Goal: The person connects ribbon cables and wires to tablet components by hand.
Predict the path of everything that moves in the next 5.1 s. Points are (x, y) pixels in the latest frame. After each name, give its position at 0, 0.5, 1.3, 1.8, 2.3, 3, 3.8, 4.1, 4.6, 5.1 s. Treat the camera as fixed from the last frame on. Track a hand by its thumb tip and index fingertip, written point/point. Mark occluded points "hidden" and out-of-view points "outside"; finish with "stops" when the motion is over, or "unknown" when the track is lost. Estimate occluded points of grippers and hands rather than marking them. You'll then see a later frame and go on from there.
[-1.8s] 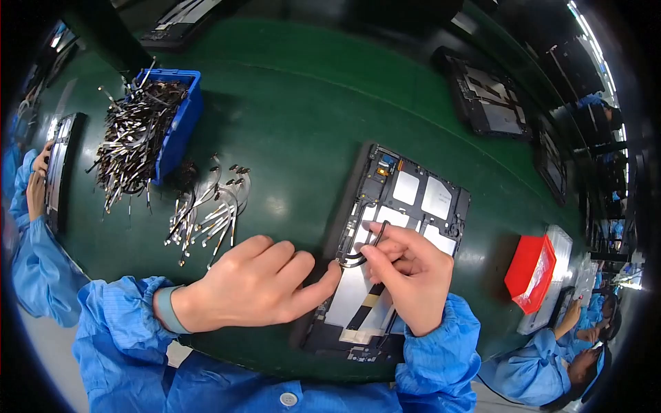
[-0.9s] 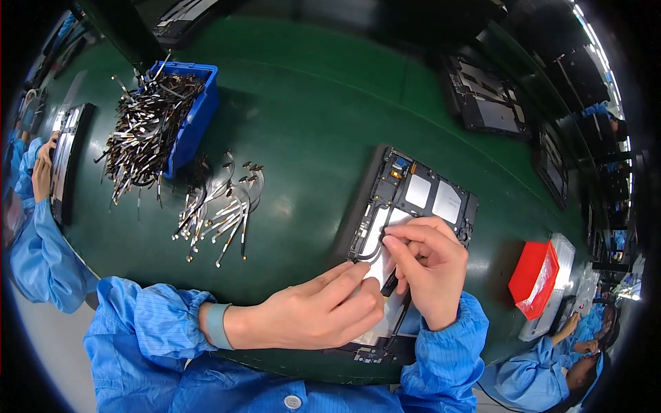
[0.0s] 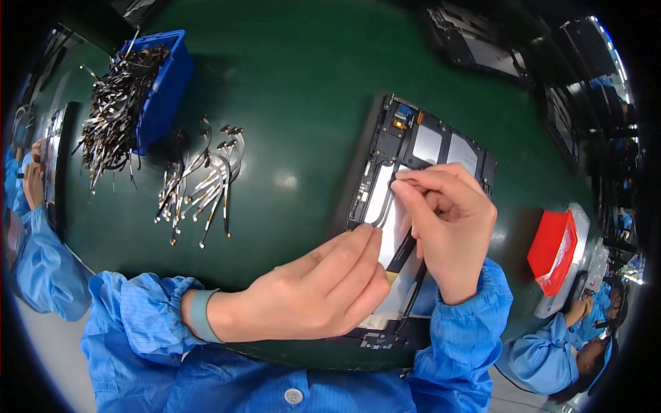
open tablet chassis: (413, 217) (413, 217) (418, 151) outside outside stops
open tablet chassis: (477, 43) (477, 43) (477, 43) (477, 43) (477, 43) outside (409, 176) (393, 189) stops
curved black ribbon cable: hidden hidden hidden hidden hidden hidden hidden (234, 182) (319, 128) (381, 221)
left hand: (357, 271)/(355, 267) (358, 274)/(361, 262) (245, 332)/(246, 205) (331, 281)/(349, 261) (319, 263)/(333, 247) (336, 270)/(348, 251) (251, 156)/(254, 143) (245, 133)/(238, 131) (273, 191)/(273, 148) (317, 251)/(332, 208)
right hand: (401, 189)/(404, 180) (403, 224)/(405, 191) (504, 208)/(517, 148) outside (502, 55)/(498, 56) (470, 2)/(484, 13) (457, 93)/(449, 77) (342, 118)/(334, 87) (347, 93)/(347, 81) (416, 182)/(409, 162)

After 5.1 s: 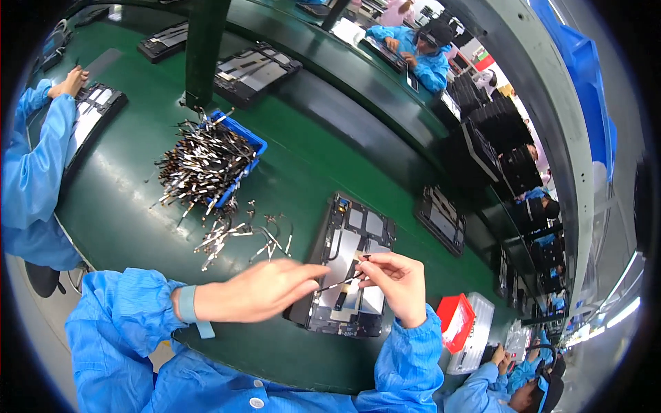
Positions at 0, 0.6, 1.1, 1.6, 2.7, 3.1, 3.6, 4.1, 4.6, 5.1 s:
curved black ribbon cable: (343, 282) (338, 306) (343, 305) (327, 301) (334, 317) (337, 264) (330, 259) (330, 266) (331, 264) (332, 258)
left hand: (313, 290)/(321, 271) (325, 312)/(337, 308) (320, 317)/(339, 304) (308, 310)/(325, 303) (314, 334)/(327, 324) (290, 274)/(296, 267) (296, 275)/(302, 270) (300, 290)/(303, 283) (317, 297)/(325, 286) (318, 294)/(321, 291)
right hand: (363, 265)/(361, 256) (344, 314)/(347, 301) (345, 312)/(351, 303) (461, 332)/(466, 328) (339, 314)/(336, 292) (324, 273)/(326, 256) (319, 275)/(335, 237) (336, 258)/(336, 248) (336, 259)/(339, 243) (341, 248)/(344, 242)

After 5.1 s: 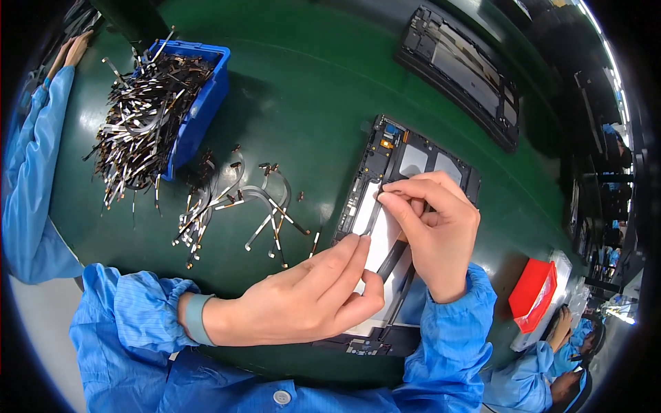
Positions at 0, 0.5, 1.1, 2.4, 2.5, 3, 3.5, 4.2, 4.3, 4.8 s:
open tablet chassis: (401, 237) (401, 237) (401, 237) (448, 268) (441, 264) (458, 269) (539, 128) (530, 88) stops
open tablet chassis: (460, 75) (460, 75) (460, 75) (460, 75) (460, 75) (460, 75) (460, 75) (363, 18) (352, 12) outside
curved black ribbon cable: (372, 218) (371, 219) (373, 218) (410, 257) (406, 260) hidden hidden hidden hidden hidden
left hand: (349, 280)/(352, 279) (347, 278)/(350, 279) (348, 280)/(350, 282) (351, 320)/(364, 289) (344, 308)/(364, 296) (342, 303)/(376, 298) (329, 314)/(355, 309) (334, 313)/(351, 306) (335, 313)/(348, 307) (332, 306)/(342, 301)
right hand: (386, 198)/(392, 187) (387, 199)/(390, 190) (388, 198)/(393, 192) (474, 315)/(515, 268) (475, 322)/(515, 273) (493, 309)/(529, 261) (536, 146)/(549, 132) (427, 54)/(450, 28) (438, 44)/(460, 25) outside

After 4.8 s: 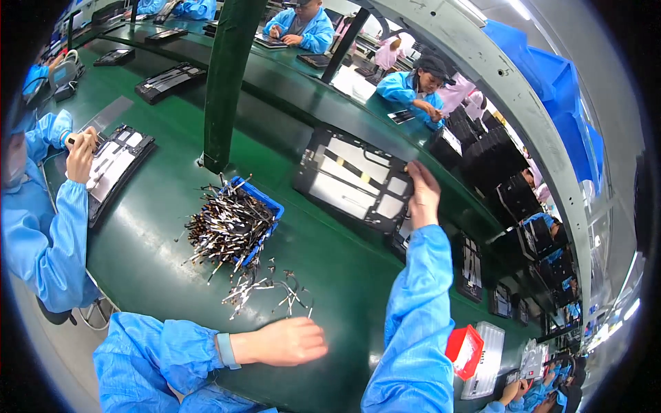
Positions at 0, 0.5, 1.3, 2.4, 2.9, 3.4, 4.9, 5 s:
open tablet chassis: (354, 179) (408, 329) (380, 341) stops
curved black ribbon cable: hidden (309, 300) (323, 298) (371, 366) (376, 365) (352, 356) (370, 340) (370, 340)
left hand: (312, 353)/(319, 348) (295, 293)/(301, 286) (309, 296)/(313, 289) (362, 376)/(369, 370) (357, 378)/(375, 365) (334, 368)/(345, 362) (329, 363)/(342, 351) (330, 361)/(344, 349)
right hand: (411, 165)/(414, 160) (443, 272)/(432, 259) (383, 289)/(379, 276) (372, 370)/(378, 358) (379, 369)/(385, 361) (471, 347)/(473, 343) (362, 346)/(362, 339) (362, 345)/(363, 333)

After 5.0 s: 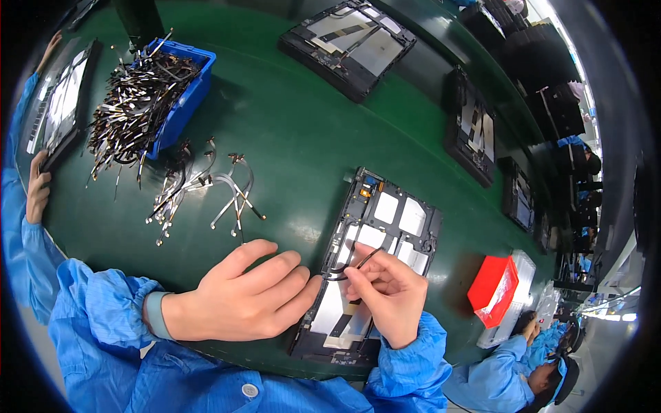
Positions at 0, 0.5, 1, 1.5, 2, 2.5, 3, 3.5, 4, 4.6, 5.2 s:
open tablet chassis: (370, 266) (370, 266) (370, 266) (370, 266) (370, 266) (370, 266) (388, 275) (453, 159) (414, 101) (463, 128) (434, 96)
open tablet chassis: (472, 126) (472, 126) (472, 126) (472, 126) (472, 126) (472, 126) (472, 126) (472, 126) (375, 52) (395, 170) (356, 272)
curved black ribbon cable: (358, 264) (358, 264) (354, 263) (357, 263) (357, 256) (353, 251) (358, 253) hidden hidden hidden hidden
left hand: (290, 297)/(311, 280) (294, 291)/(314, 280) (334, 322)/(342, 310) (340, 310)/(340, 299) (340, 310)/(334, 305) (336, 318)/(331, 296) (344, 314)/(345, 255) (452, 138)/(436, 95) (369, 69)/(345, 57) (325, 161)/(301, 131) (225, 238)/(232, 225)
right hand: (348, 271)/(352, 251) (347, 273)/(353, 244) (359, 266)/(363, 245) (366, 258)/(369, 247) (366, 242)/(373, 227) (369, 266)/(367, 233) (411, 298)/(450, 262) (484, 180)/(480, 159) (448, 117)/(439, 104) (481, 139)/(474, 134) (454, 96)/(463, 90)

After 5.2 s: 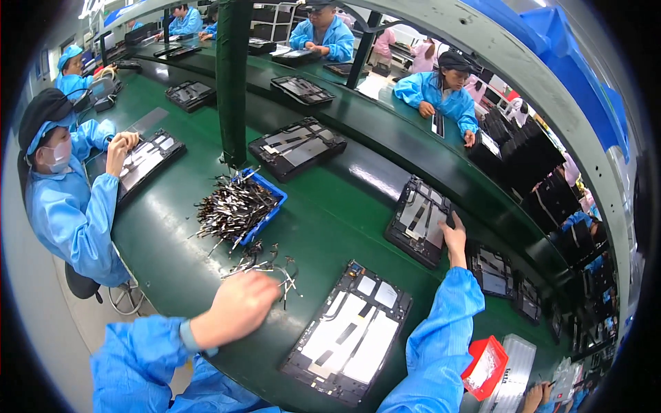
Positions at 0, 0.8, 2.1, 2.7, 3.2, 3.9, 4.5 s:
open tablet chassis: (421, 220) (366, 190) stops
open tablet chassis: (349, 332) (349, 332) (349, 332) (349, 332) (349, 332) (369, 335) (459, 348)
curved black ribbon cable: hidden (294, 264) (369, 341) (329, 368) (334, 361) (349, 357) (376, 332)
left hand: (267, 301)/(274, 293) (285, 259)/(281, 255) (347, 350)/(366, 336) (310, 371)/(326, 365) (302, 374)/(318, 366) (331, 366)/(341, 364) (370, 336)/(353, 329)
right hand: (436, 217)/(446, 210) (302, 265)/(301, 254) (369, 342)/(375, 331) (496, 366)/(498, 364) (340, 362)/(339, 345) (393, 371)/(423, 342) (474, 383)/(505, 364)

